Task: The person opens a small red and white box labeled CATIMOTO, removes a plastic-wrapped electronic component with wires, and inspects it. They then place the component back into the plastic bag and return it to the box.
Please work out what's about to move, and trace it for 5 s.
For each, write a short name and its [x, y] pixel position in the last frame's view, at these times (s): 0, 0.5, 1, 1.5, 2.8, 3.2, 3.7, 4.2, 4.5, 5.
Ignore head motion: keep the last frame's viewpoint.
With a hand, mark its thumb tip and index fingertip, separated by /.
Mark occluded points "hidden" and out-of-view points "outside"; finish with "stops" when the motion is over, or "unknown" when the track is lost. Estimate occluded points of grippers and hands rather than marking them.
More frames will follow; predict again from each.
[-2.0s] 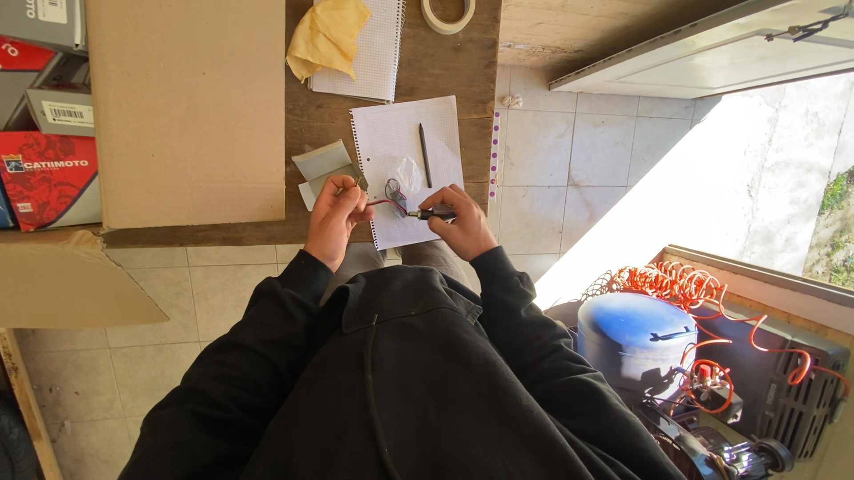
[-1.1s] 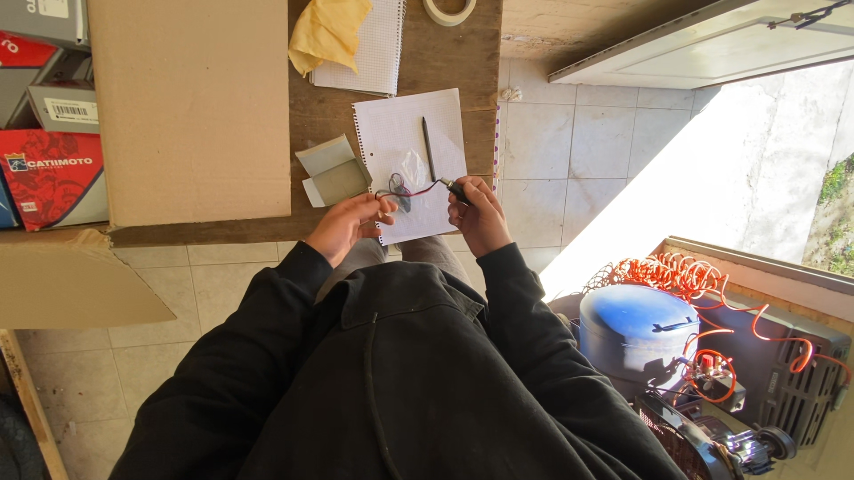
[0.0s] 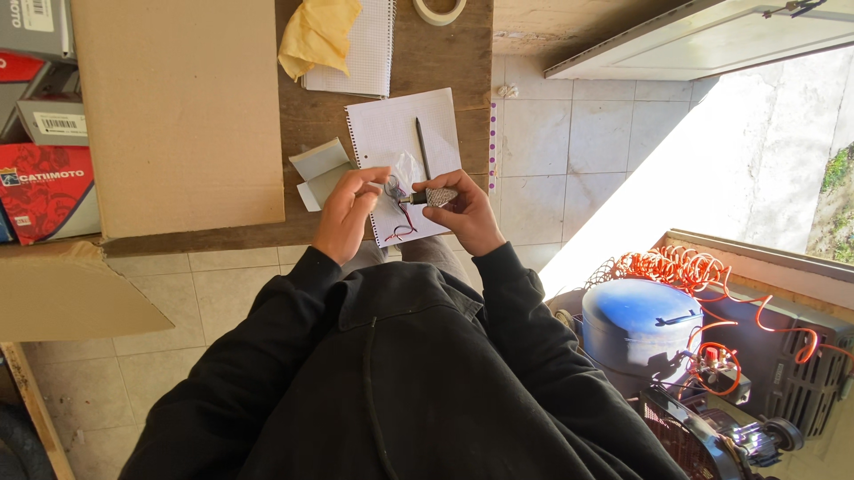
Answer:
black LED turn signal with red and black wires: [434, 197] [429, 205] [426, 206] [427, 202] [423, 210] [422, 211] [425, 212] [427, 215] stops
left hand: [379, 200]/[393, 176] [403, 207]/[404, 210] [406, 218]/[399, 206] [404, 211]/[400, 195] [395, 212]/[394, 209] [400, 214]/[397, 206] [400, 217]/[396, 208] [401, 224]/[397, 209] [392, 208]/[395, 218] [403, 223]/[401, 214]
right hand: [417, 211]/[430, 181] [415, 217]/[423, 199] [412, 225]/[418, 198] [410, 219]/[425, 193] [410, 231]/[422, 199] [411, 231]/[422, 198] [413, 233]/[424, 200] stops

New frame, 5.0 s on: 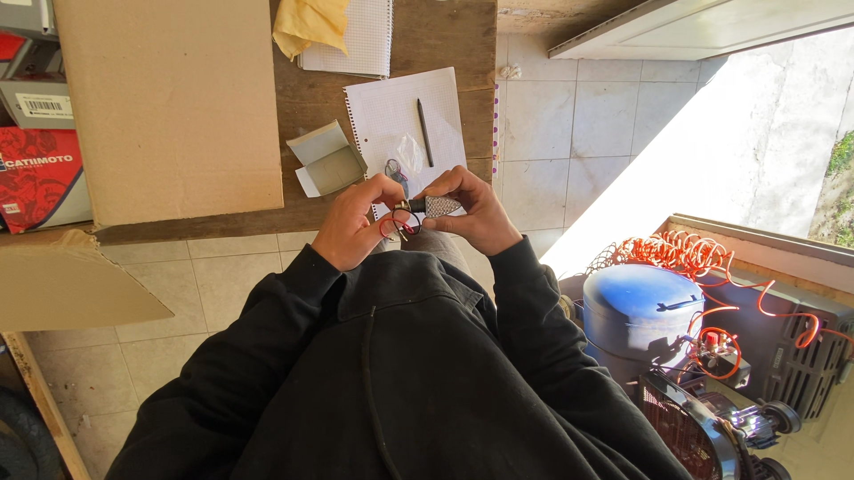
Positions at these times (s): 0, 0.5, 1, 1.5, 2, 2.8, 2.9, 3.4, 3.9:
black LED turn signal with red and black wires: [434, 205] [429, 205] [431, 203] [431, 203] [429, 203] [433, 208] [433, 211] [447, 202] [462, 224]
left hand: [405, 212]/[403, 203] [391, 190]/[395, 213] [409, 213]/[400, 191] [405, 207]/[401, 198] [409, 206]/[407, 197] [405, 201]/[405, 215] [406, 204]/[406, 216] [403, 195]/[420, 202] [430, 196]/[432, 202]
right hand: [420, 227]/[429, 193] [418, 226]/[427, 193] [418, 225]/[429, 192] [418, 226]/[429, 193] [419, 226]/[430, 193] [421, 230]/[432, 199] [422, 232]/[433, 201] [434, 214]/[446, 198] [459, 225]/[461, 217]

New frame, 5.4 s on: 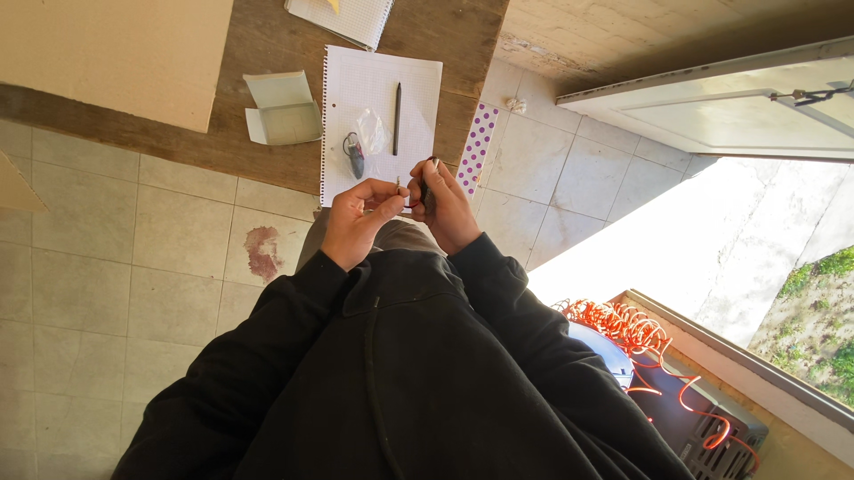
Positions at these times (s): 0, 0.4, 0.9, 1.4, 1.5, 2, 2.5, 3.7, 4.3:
black LED turn signal with red and black wires: [427, 191] [412, 191] [432, 200] [416, 186] [418, 182] [444, 181] [434, 177] [422, 185] [430, 175]
small clear plastic bag: [370, 131] [370, 131] [376, 142] [377, 177] [382, 181] [386, 157] [389, 176] [392, 190] [400, 189]
left hand: [408, 201]/[406, 192] [420, 206]/[398, 192] [371, 139]/[357, 122] [367, 162]/[361, 148] [370, 172]/[361, 156] [351, 147]/[352, 149] [375, 167]/[353, 159] [383, 190]/[373, 179] [394, 179]/[379, 180]
right hand: [429, 162]/[412, 172] [400, 187]/[397, 186] [419, 172]/[422, 187] [386, 185]/[393, 175] [385, 187]/[392, 184] [424, 167]/[414, 169] [402, 175]/[412, 182] [401, 191]/[418, 181] [418, 186]/[425, 159]

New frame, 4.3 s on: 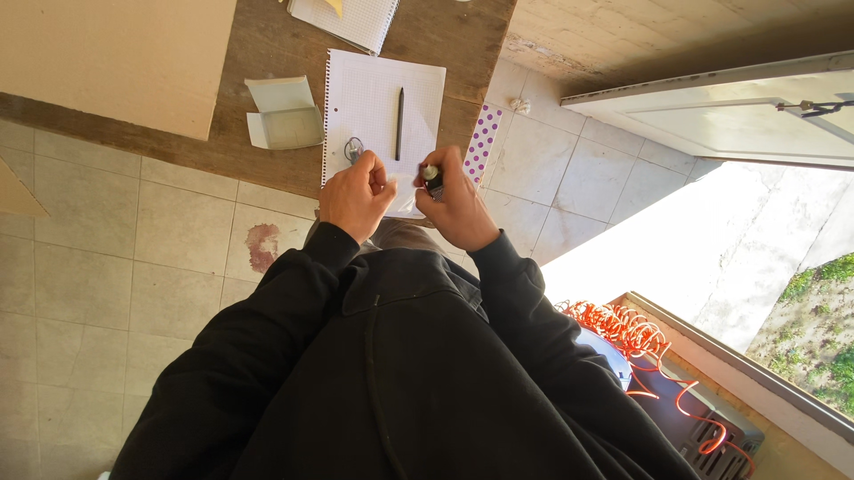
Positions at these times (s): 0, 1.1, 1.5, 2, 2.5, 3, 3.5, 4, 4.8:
black LED turn signal with red and black wires: [432, 181] [421, 180] [422, 177] [422, 187] [422, 183] [397, 182] [391, 179] [392, 189] [404, 184]
small clear plastic bag: [402, 195] [405, 181] [406, 181] [407, 184] [404, 157] [396, 181] [400, 177] [401, 178] [413, 172]
left hand: [396, 185]/[381, 185] [407, 176]/[400, 175] [405, 172]/[400, 173] [409, 173]/[402, 173] [411, 179]/[402, 169] [393, 169]/[377, 159] [409, 189]/[389, 157] [388, 180]/[392, 176] [386, 181]/[383, 184]
right hand: [420, 192]/[427, 166] [411, 199]/[419, 169] [409, 183]/[420, 168] [403, 190]/[416, 181] [411, 192]/[418, 158] [406, 194]/[408, 177] [412, 168]/[430, 168] [399, 171]/[405, 174] [399, 189]/[404, 174]

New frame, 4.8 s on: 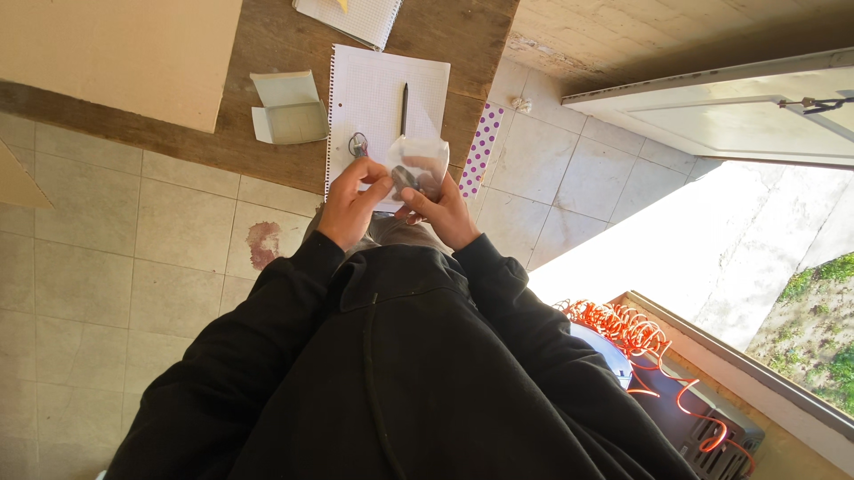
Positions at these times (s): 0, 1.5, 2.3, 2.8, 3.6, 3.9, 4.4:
black LED turn signal with red and black wires: [408, 180] [410, 192] [387, 193] [353, 183] [333, 194] stops
small clear plastic bag: [418, 168] [415, 181] [392, 184] [343, 192] [326, 197] [325, 191] [334, 191]
left hand: [391, 177]/[387, 180] [398, 172]/[393, 169] [378, 190]/[376, 182] [337, 192]/[331, 182] [334, 197]/[332, 183] [332, 200]/[327, 191] [330, 199]/[316, 197]
right hand: [404, 186]/[409, 170] [404, 180]/[415, 179] [409, 163]/[415, 171] [346, 198]/[361, 180] [345, 191]/[356, 182] [335, 201]/[367, 187] [338, 204]/[362, 174]

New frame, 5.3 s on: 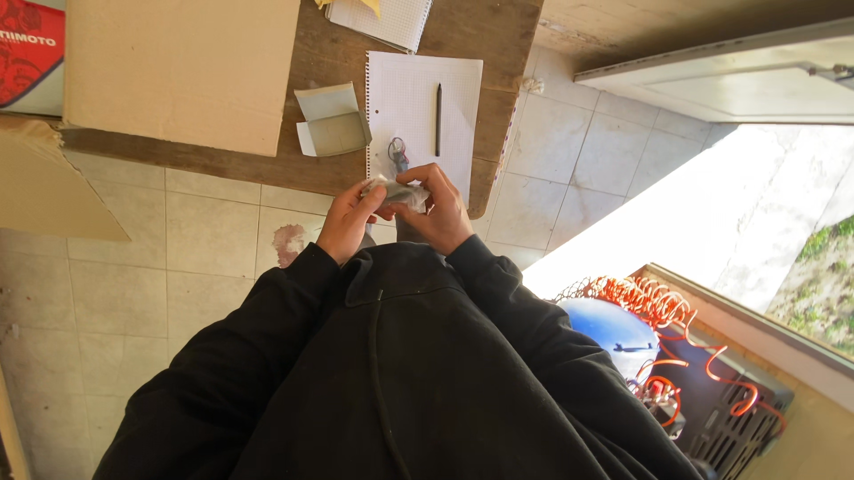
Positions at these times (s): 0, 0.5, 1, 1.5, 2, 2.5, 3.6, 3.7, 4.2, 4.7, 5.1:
black LED turn signal with red and black wires: [398, 193] [418, 188] [376, 186] [342, 165] [344, 157] [348, 161] [361, 180] [361, 180] hidden hidden hidden
small clear plastic bag: [398, 193] [416, 186] [376, 186] [342, 165] [344, 157] [348, 161] [361, 180] [361, 180] hidden hidden hidden
plastic-wrapped turn signal with coiled wires: [399, 156] [399, 156] [399, 156] hidden hidden hidden [426, 152] [406, 160] [359, 171] [349, 173] [349, 173]
small open cardboard box: [332, 125] [332, 125] [332, 125] [332, 125] [334, 137] [335, 143] [358, 161] stops
left hand: [383, 188]/[392, 195] [404, 194]/[401, 173] [376, 203]/[364, 160] [344, 179]/[332, 154] [338, 174]/[336, 148] [340, 173]/[339, 153] [350, 186]/[351, 170] [351, 185]/[352, 170] [353, 188]/[343, 180] [351, 191]/[337, 161] [347, 193]/[338, 163]
right hand: [388, 207]/[400, 177] [439, 154]/[407, 173] [385, 200]/[387, 175] [357, 174]/[347, 153] [354, 153]/[351, 143] [364, 169]/[355, 149] [406, 172]/[423, 151] [387, 179]/[401, 153] [378, 173]/[373, 157] [375, 174]/[367, 164] [372, 177]/[371, 169]

